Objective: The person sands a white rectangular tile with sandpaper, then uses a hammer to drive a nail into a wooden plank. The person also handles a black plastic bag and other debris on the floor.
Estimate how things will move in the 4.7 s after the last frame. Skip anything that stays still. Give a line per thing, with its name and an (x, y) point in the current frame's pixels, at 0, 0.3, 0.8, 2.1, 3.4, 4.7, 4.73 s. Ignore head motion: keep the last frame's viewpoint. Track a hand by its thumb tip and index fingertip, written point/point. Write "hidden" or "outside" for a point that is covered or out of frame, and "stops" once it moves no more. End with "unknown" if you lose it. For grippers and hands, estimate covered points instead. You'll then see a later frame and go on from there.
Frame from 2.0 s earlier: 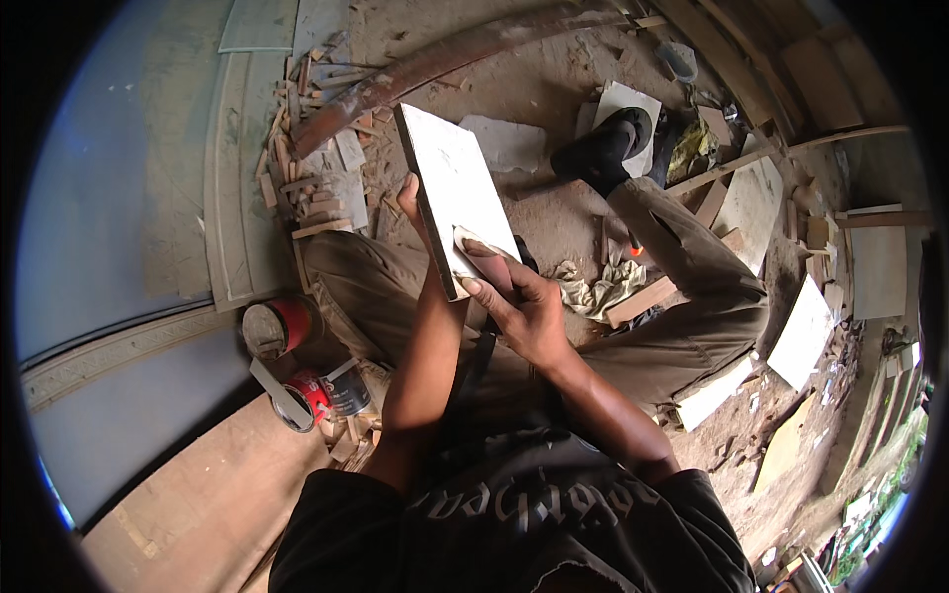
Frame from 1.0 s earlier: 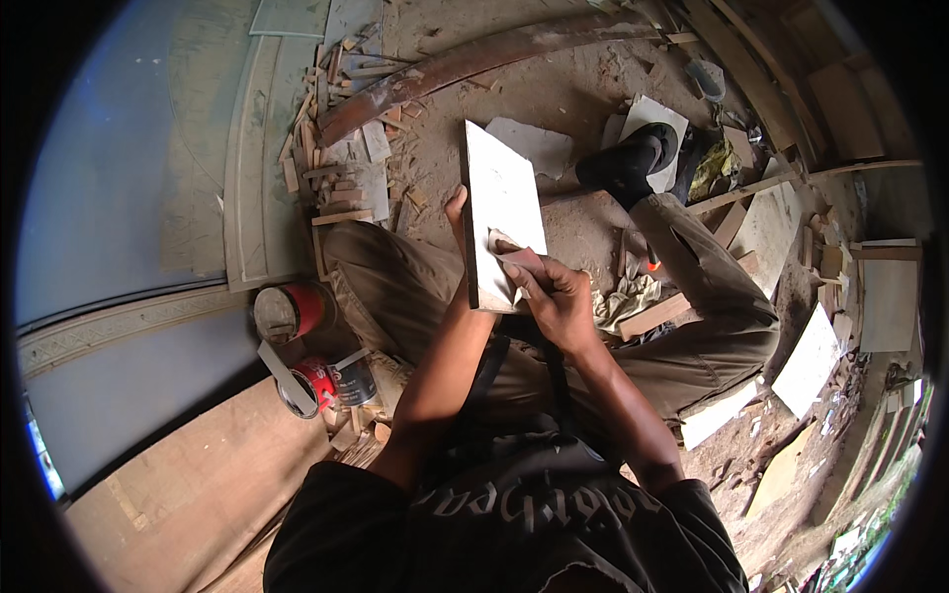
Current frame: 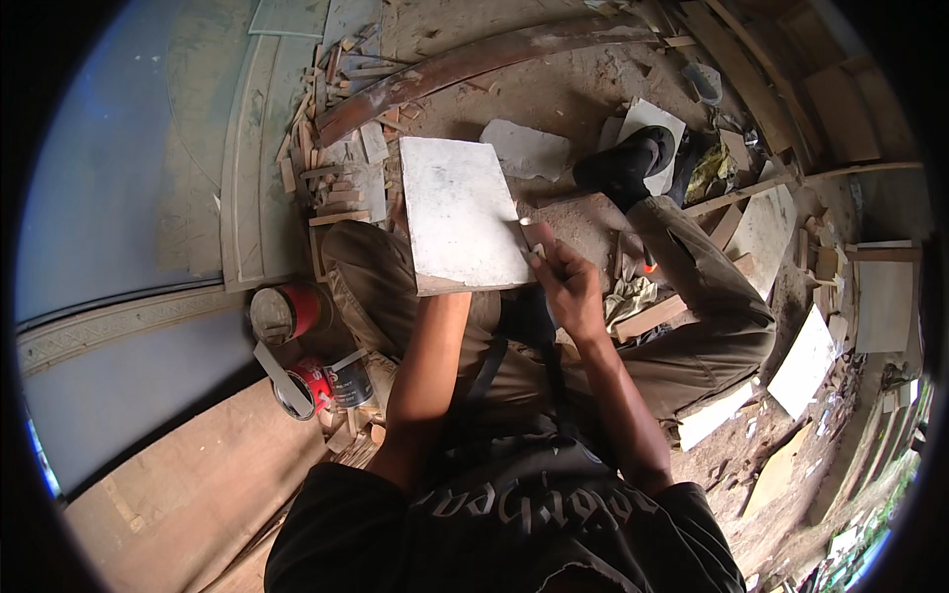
white rectangular tile: (461, 215) (455, 215) (463, 224) (511, 246) (524, 263) (536, 215) (530, 213)
folded sandpaper: (537, 237) (526, 238) (516, 239) (460, 271) (489, 229) (596, 250) (596, 250)
left hand: (397, 205)/(440, 168) (394, 204)/(444, 168) (416, 213)/(471, 187) (446, 254)/(463, 250) (486, 236)/(527, 228) (500, 200)/(502, 210) (494, 197)/(496, 206)
right hand: (539, 259)/(541, 232) (528, 276)/(519, 237) (507, 298)/(491, 254) (481, 304)/(460, 272) (516, 263)/(514, 224) (654, 206)/(630, 199) (654, 202)/(630, 197)

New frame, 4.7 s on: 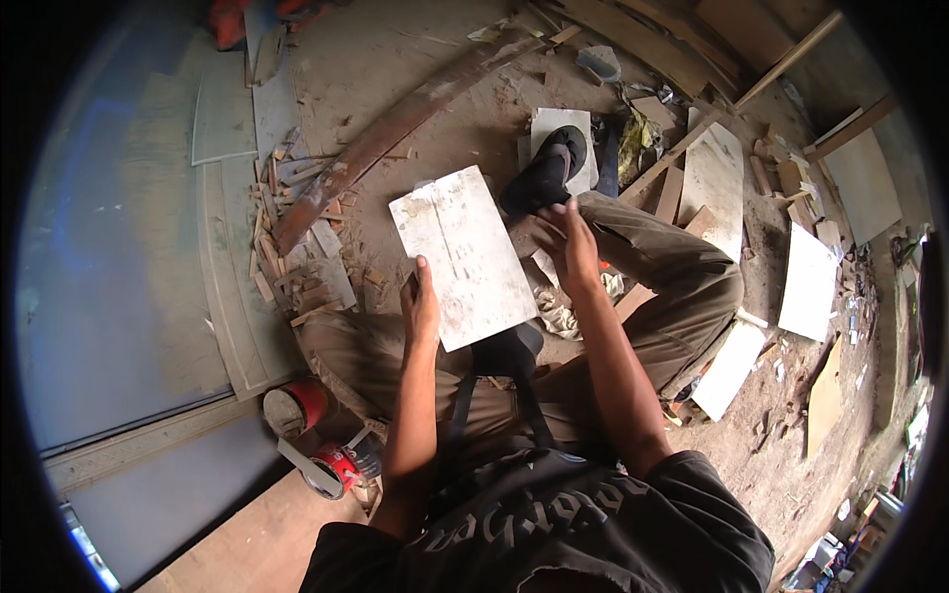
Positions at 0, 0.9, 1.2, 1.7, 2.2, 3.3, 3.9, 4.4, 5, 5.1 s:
white rectangular tile: (463, 258) (401, 281) (421, 273) (477, 291) (470, 278) (480, 245) (388, 269) (327, 281) (306, 254) (311, 244)
short wooden plank: (670, 196) (670, 196) (670, 196) (670, 196) (670, 196) (649, 189) (556, 206) (440, 199) (384, 215) (395, 210)
left hand: (422, 257)/(434, 262) (364, 308)/(398, 282) (388, 312)/(405, 272) (425, 287)/(427, 273) (453, 279)/(445, 273) (446, 245)/(453, 238) (356, 284)/(356, 274) (327, 281)/(293, 263) (308, 238)/(268, 220) (311, 221)/(265, 209)
right hand: (570, 203)/(551, 207) (422, 392)/(406, 331) (531, 234)/(548, 213) (507, 268)/(508, 278) (623, 226)/(639, 240) (608, 245)/(607, 234) (504, 231)/(497, 224) (410, 243)/(413, 236) (356, 274)/(374, 254) (357, 263)/(378, 247)

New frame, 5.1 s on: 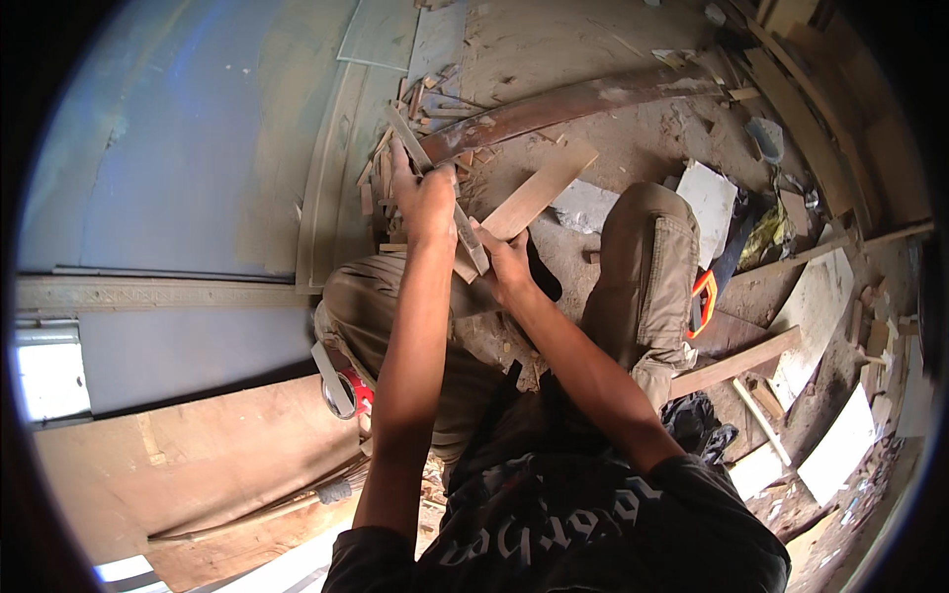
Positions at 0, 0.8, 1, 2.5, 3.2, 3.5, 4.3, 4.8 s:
white rectangular tile: (440, 190) (536, 197) (580, 207) (621, 200) (608, 196) (609, 200) (617, 206) (616, 204)
short wooden plank: (535, 194) (616, 182) (640, 162) (506, 206) (500, 209) (501, 208) (506, 206) (511, 208)
left hand: (451, 169)/(406, 135) (523, 215)/(525, 210) (571, 213)/(548, 209) (531, 191)/(542, 185) (561, 213)/(515, 179) (562, 212)/(516, 179) (570, 210)/(522, 177) (571, 213)/(525, 180)
right hand: (475, 225)/(500, 217) (584, 219)/(595, 207) (601, 224)/(628, 194) (627, 220)/(599, 234) stops

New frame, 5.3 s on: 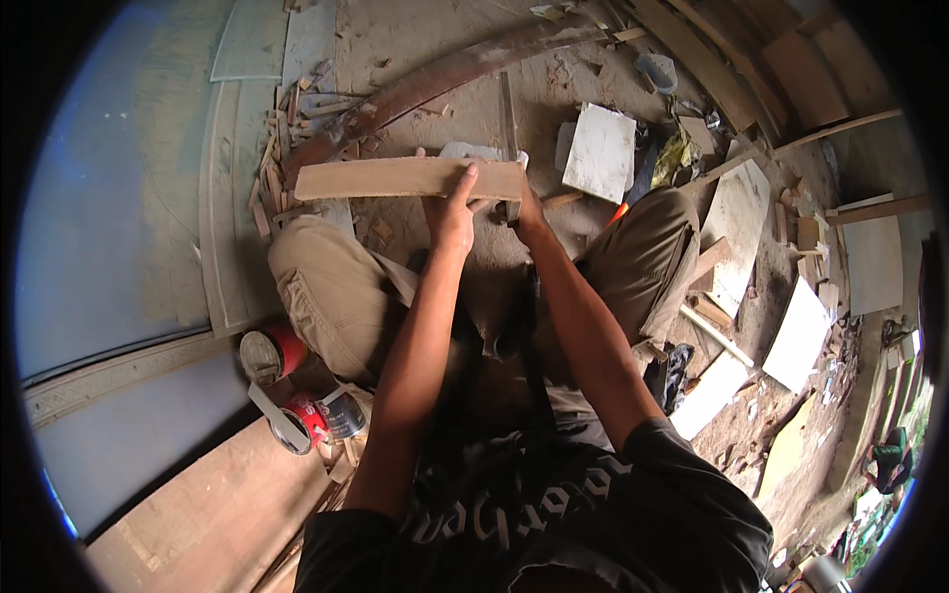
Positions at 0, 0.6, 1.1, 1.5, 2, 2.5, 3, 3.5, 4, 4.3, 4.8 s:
white rectangular tile: (512, 145) (523, 160) (531, 155) (521, 139) (505, 154) (524, 153) (505, 144) (525, 150) (521, 140) (522, 128) (527, 129)
short wooden plank: (409, 178) (429, 170) (434, 169) (377, 184) (375, 196) (392, 194) (405, 197) (418, 192) (410, 181) (415, 172) (399, 171)
left hand: (474, 169)/(422, 154) (500, 173)/(455, 153) (502, 167)/(460, 150) (434, 162)/(400, 158) (432, 175)/(397, 172) (449, 175)/(423, 170) (458, 181)/(429, 175) (474, 182)/(460, 180) (464, 169)/(442, 170) (464, 160)/(446, 159) (442, 159)/(427, 161)
right hand: (524, 163)/(494, 176) (519, 186)/(506, 181) (529, 185)/(518, 184) (529, 159)/(542, 149) (494, 176)/(505, 178) (526, 162)/(525, 175) (501, 174)/(507, 172) (514, 175)/(519, 174) (518, 155)/(526, 160) (515, 159)/(527, 154) (505, 158)/(518, 149)

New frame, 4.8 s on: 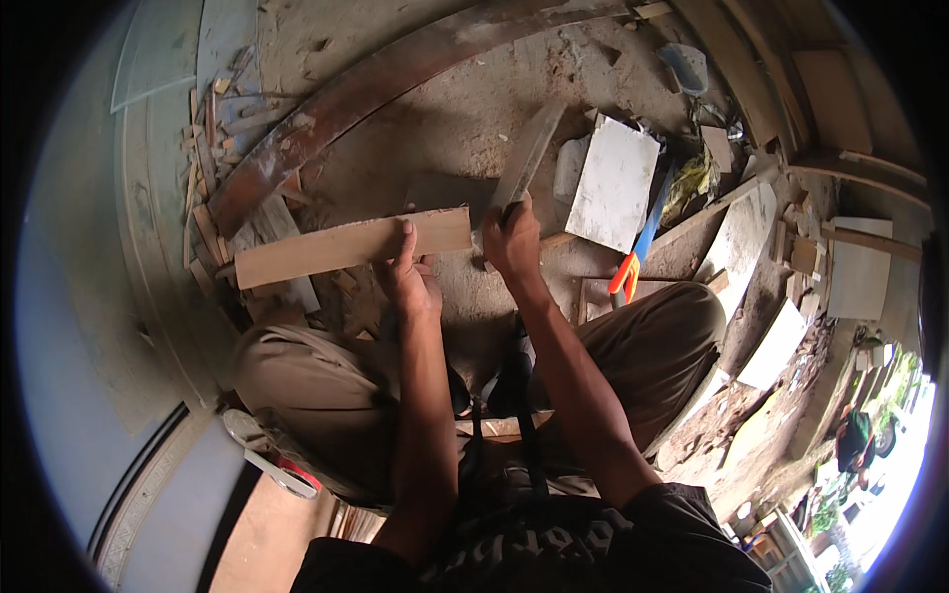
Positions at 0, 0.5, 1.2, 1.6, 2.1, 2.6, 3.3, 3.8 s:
white rectangular tile: (523, 166) (550, 221) (586, 206) (582, 204) (560, 192) (562, 171) (574, 169) (575, 172)
short wooden plank: (354, 245) (337, 287) (317, 253) (368, 142) (458, 89) (465, 83) (466, 90) (468, 92)
left hand: (411, 226)/(389, 217) (386, 263)/(369, 243) (396, 228)/(351, 208) (431, 142)/(417, 127) (464, 106)/(485, 119) (470, 99)/(488, 108) (467, 100)/(479, 102) (479, 101)/(484, 106)
right hand: (494, 209)/(511, 194) (493, 195)/(523, 200) (527, 155)/(537, 164) (537, 173)/(565, 136) (554, 198)/(543, 173) (541, 173)/(540, 153) (514, 180)/(525, 161) (516, 182)/(526, 163)

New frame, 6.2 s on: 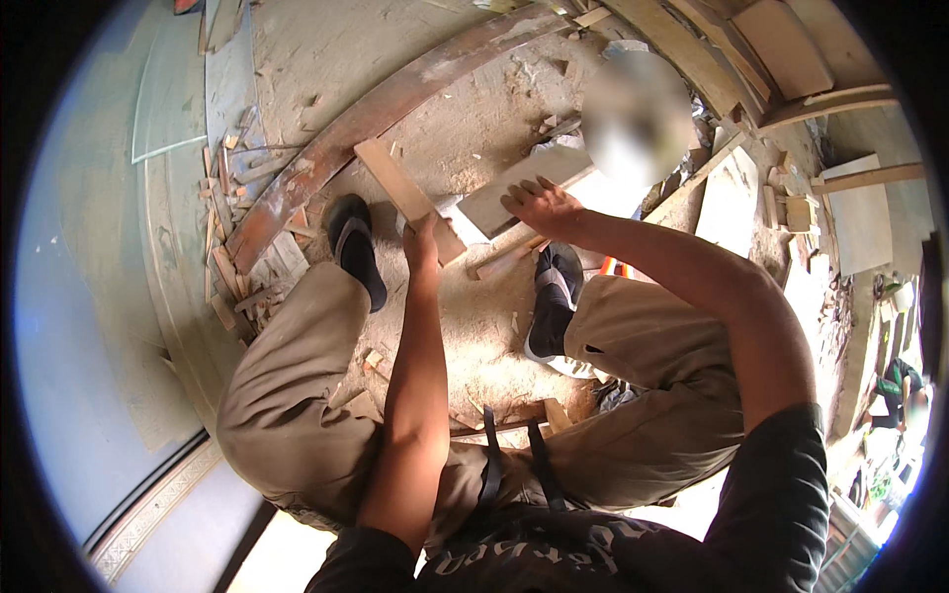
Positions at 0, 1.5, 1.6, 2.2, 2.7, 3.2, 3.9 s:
white rectangular tile: (523, 188) (716, 369) stops
black plastic bag: (618, 394) (643, 397) (642, 395) (654, 415) (621, 384) (626, 389) (618, 383)
left hand: (434, 210)/(433, 210) (720, 388)/(712, 374) (720, 385)/(712, 372) (697, 397)/(690, 377) (690, 401)/(683, 379) stops
right hand: (524, 214)/(510, 199) (660, 409)/(679, 415) (657, 411)/(678, 418) (698, 418)/(698, 416) (633, 405)/(639, 398) (661, 396)/(660, 392) (642, 393)/(655, 387)

